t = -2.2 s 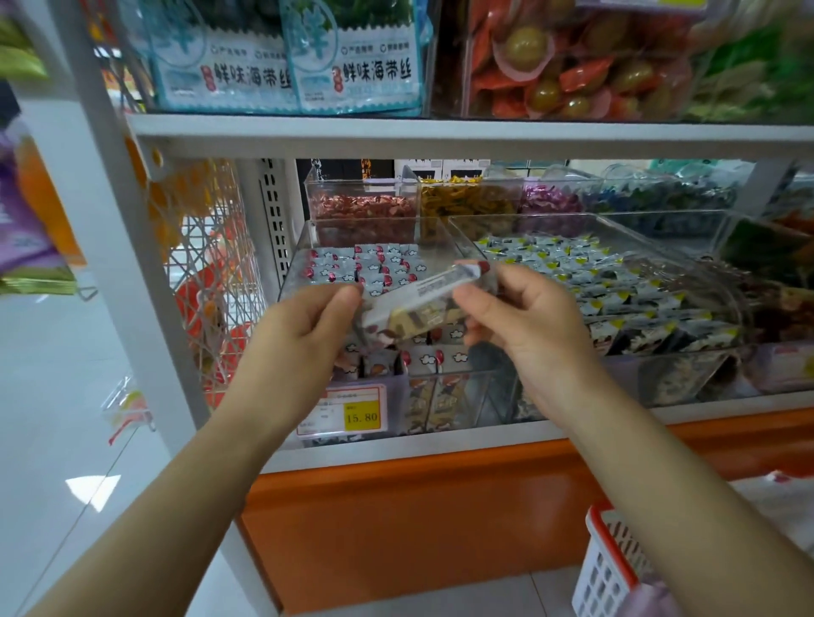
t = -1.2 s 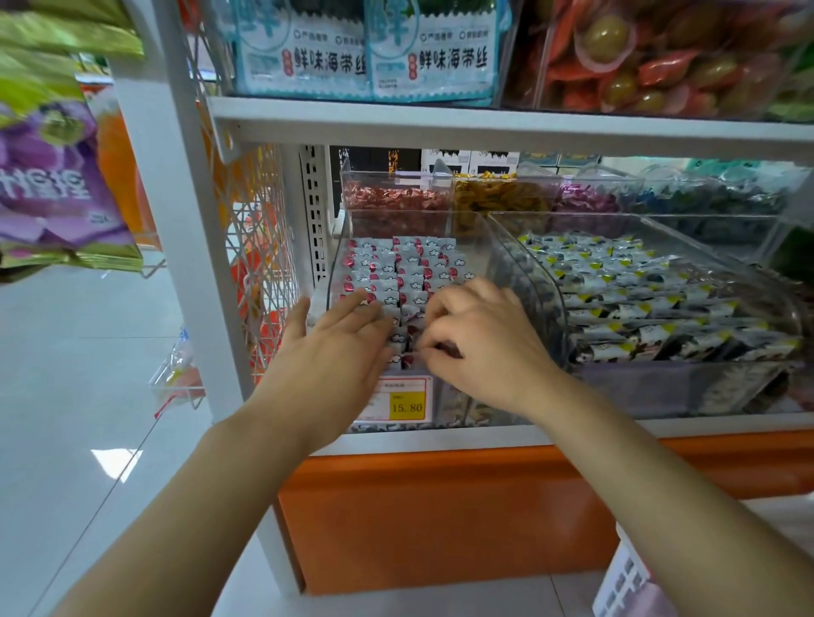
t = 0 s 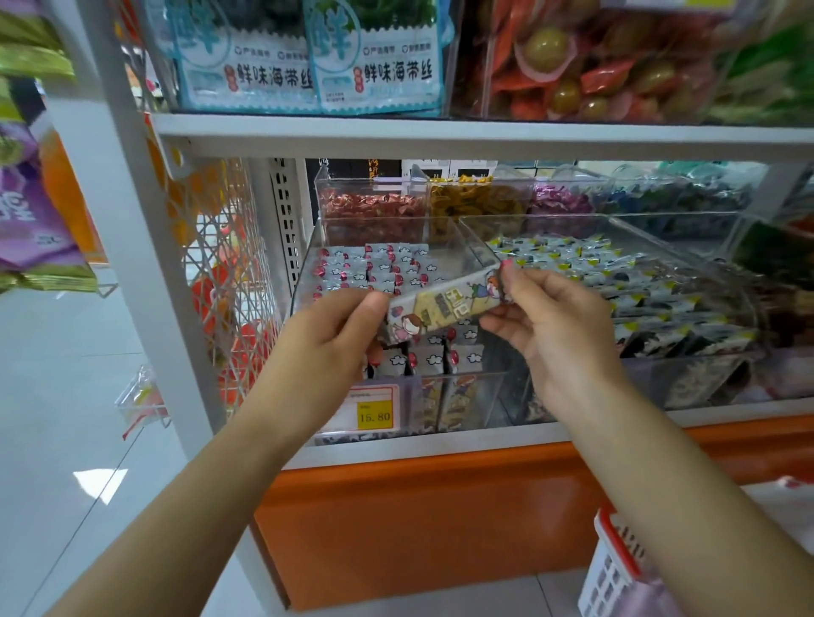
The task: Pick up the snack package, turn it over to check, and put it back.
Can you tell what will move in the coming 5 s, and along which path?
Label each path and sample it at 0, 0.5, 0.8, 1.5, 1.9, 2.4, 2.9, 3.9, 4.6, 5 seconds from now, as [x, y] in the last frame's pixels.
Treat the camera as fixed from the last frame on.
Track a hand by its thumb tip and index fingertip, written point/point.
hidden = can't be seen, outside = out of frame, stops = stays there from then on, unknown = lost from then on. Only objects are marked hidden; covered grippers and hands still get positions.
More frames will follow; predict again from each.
white and yellow cartoon snack packet: [441, 305] [430, 300] [436, 296] [430, 325] [441, 347] [426, 350] [447, 354] [424, 301] hidden hidden
left hand: [380, 292]/[391, 328] [362, 285]/[344, 318] [376, 312]/[389, 287] [396, 338]/[403, 284] [415, 330]/[411, 336] [390, 320]/[398, 339] [407, 324]/[418, 336] [382, 350]/[378, 342] [359, 338]/[363, 327] [349, 331]/[360, 316]
right hand: [504, 269]/[495, 284] [496, 290]/[485, 294] [497, 296]/[491, 289] [469, 304]/[463, 295] [471, 303]/[469, 327] [454, 314]/[450, 331] [481, 327]/[471, 339] [421, 272]/[428, 250] [396, 277]/[377, 285] [367, 287]/[376, 291]

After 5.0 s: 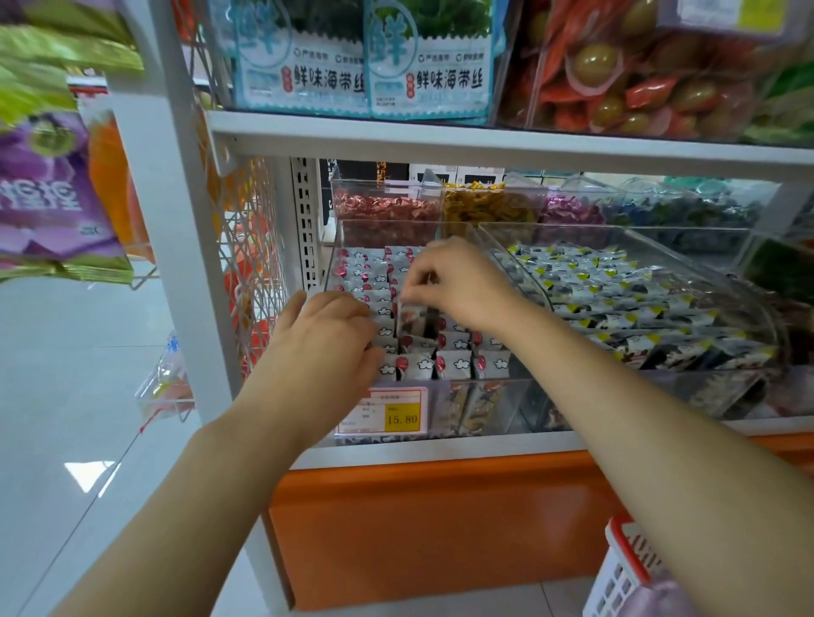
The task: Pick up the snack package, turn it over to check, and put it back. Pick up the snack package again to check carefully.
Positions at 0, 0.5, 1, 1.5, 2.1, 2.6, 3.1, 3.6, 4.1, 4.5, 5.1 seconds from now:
white and yellow cartoon snack packet: [413, 314] [473, 302] [473, 316] [481, 307] [459, 299] [471, 306] [470, 331] [471, 358] [464, 354] [478, 358] [500, 274]
left hand: [381, 332]/[389, 318] [417, 300]/[428, 293] [415, 310]/[422, 304] [420, 301]/[425, 306] [384, 299]/[395, 292] [404, 321]/[433, 283] [437, 327]/[443, 302] [453, 335]/[431, 355] [454, 357]/[440, 329] [442, 346]/[446, 325] [415, 304]/[402, 266]
right hand: [395, 290]/[403, 294] [531, 272]/[521, 277] [533, 288]/[526, 300] [545, 286]/[538, 308] [528, 305]/[538, 307] [542, 293]/[513, 302] [511, 316]/[505, 306] [500, 321]/[502, 337] [500, 321]/[499, 341] [522, 336]/[510, 348] [521, 271]/[524, 261]

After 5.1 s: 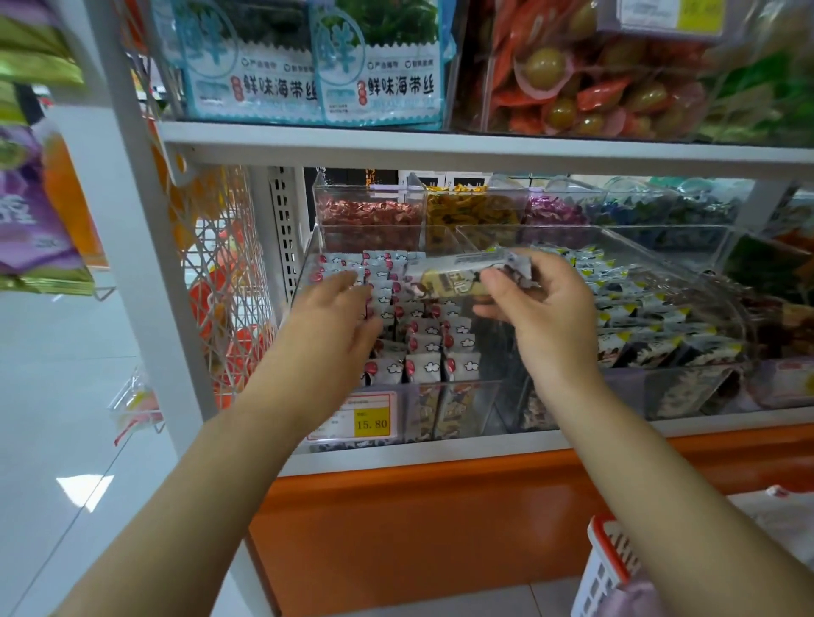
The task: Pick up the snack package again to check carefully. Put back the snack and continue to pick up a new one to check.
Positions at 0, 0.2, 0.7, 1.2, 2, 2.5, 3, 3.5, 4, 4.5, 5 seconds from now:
white and yellow cartoon snack packet: [466, 276] [425, 289] hidden hidden hidden hidden hidden hidden hidden hidden hidden
white and yellow cartoon snack packet: hidden hidden hidden hidden [437, 299] [438, 303] [461, 309] [449, 329] [443, 338] [450, 354] [430, 366]
left hand: [381, 309]/[370, 271] [402, 360]/[385, 317] [381, 350]/[367, 306] [375, 343]/[365, 310] [368, 289]/[388, 309] [370, 295]/[370, 333] [399, 336]/[404, 337] [390, 321]/[396, 307] [395, 336]/[407, 304] [437, 339]/[430, 325] [403, 329]/[412, 344]
right hand: [485, 273]/[490, 262] [435, 275]/[447, 251] [382, 316]/[368, 323] [366, 298]/[372, 301] [504, 309]/[485, 297] [497, 319]/[494, 303] [524, 305]/[525, 295] [497, 320]/[488, 298] [479, 325]/[476, 317] [481, 321]/[477, 338] [468, 332]/[462, 344]

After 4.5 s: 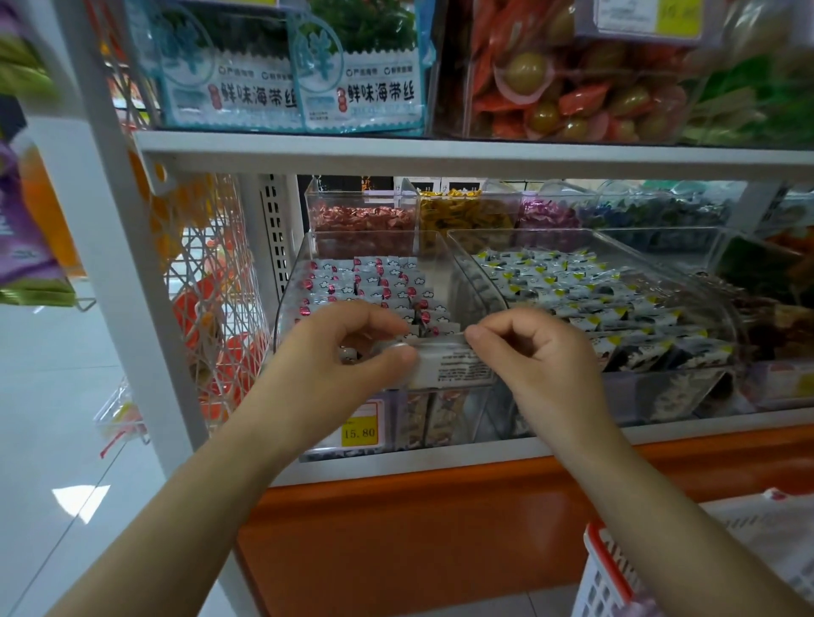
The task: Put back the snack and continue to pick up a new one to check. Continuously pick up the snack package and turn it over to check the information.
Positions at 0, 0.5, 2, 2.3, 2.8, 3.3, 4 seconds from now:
white and yellow cartoon snack packet: [435, 361] [416, 374] [416, 286] [379, 299] hidden hidden hidden
white and yellow cartoon snack packet: hidden hidden hidden hidden hidden [377, 282] [427, 316]
left hand: [421, 347]/[415, 332] [387, 337]/[397, 352] [393, 357]/[371, 309] [391, 358]/[360, 301] [376, 363]/[346, 300] [368, 334]/[341, 288] [357, 309]/[372, 318]
right hand: [467, 328]/[464, 345] [454, 338]/[448, 351] [422, 263]/[439, 249] [353, 285]/[366, 256] [378, 271]/[362, 273] [375, 248]/[377, 254] [482, 306]/[473, 302]

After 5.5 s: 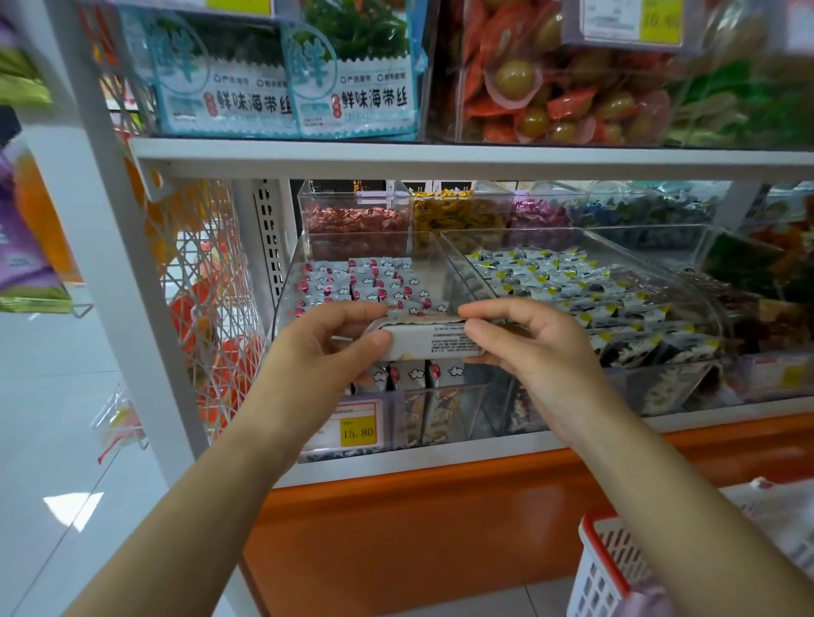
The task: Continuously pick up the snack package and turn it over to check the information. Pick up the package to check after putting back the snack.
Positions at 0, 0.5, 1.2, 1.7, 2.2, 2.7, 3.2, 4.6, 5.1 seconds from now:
white and yellow cartoon snack packet: [425, 340] [432, 348] [409, 371] [421, 378] [415, 325] [447, 294] [388, 280] hidden hidden
white and yellow cartoon snack packet: hidden hidden hidden hidden hidden hidden hidden [369, 278] [429, 329]
left hand: [383, 329]/[391, 304] [401, 344]/[404, 317] [377, 335]/[371, 365] [381, 337]/[387, 352] [348, 290]/[365, 321] [378, 311]/[369, 314] [376, 328]/[370, 335] [340, 306]/[345, 288] [362, 305]/[383, 310]
right hand: [463, 324]/[456, 309] [469, 318]/[467, 331] [447, 343]/[443, 348] [462, 358]/[448, 370] [469, 314]/[451, 299] [469, 276]/[479, 266] [365, 266]/[386, 257] [389, 264]/[391, 269] [480, 304]/[474, 306]

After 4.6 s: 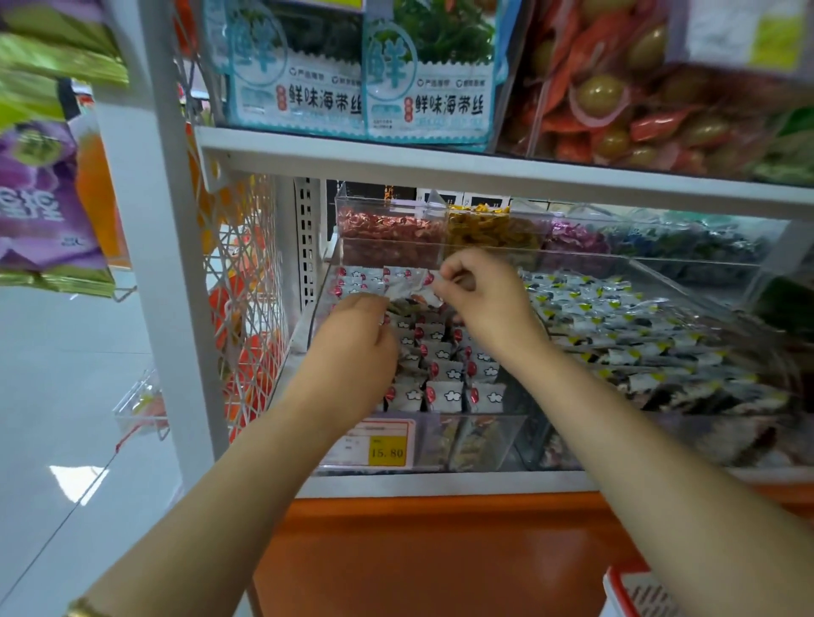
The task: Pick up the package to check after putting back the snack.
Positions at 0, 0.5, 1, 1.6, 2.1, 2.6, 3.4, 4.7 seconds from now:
white and yellow cartoon snack packet: [412, 290] [474, 351] [461, 331] [498, 346] [480, 357] [495, 386] [492, 388] [509, 284]
left hand: [381, 316]/[386, 298] [407, 318]/[428, 326] [386, 307]/[402, 335] [443, 359]/[457, 342] [436, 337]/[445, 318] [474, 353]/[446, 373] [450, 356]/[456, 367] [429, 318]/[414, 321]
right hand: [434, 278]/[437, 283] [531, 330]/[525, 332] [522, 342]/[514, 329] [566, 317]/[556, 336] [514, 344]/[504, 335] [516, 345]/[513, 368] [541, 362]/[511, 379] [519, 266]/[540, 259]

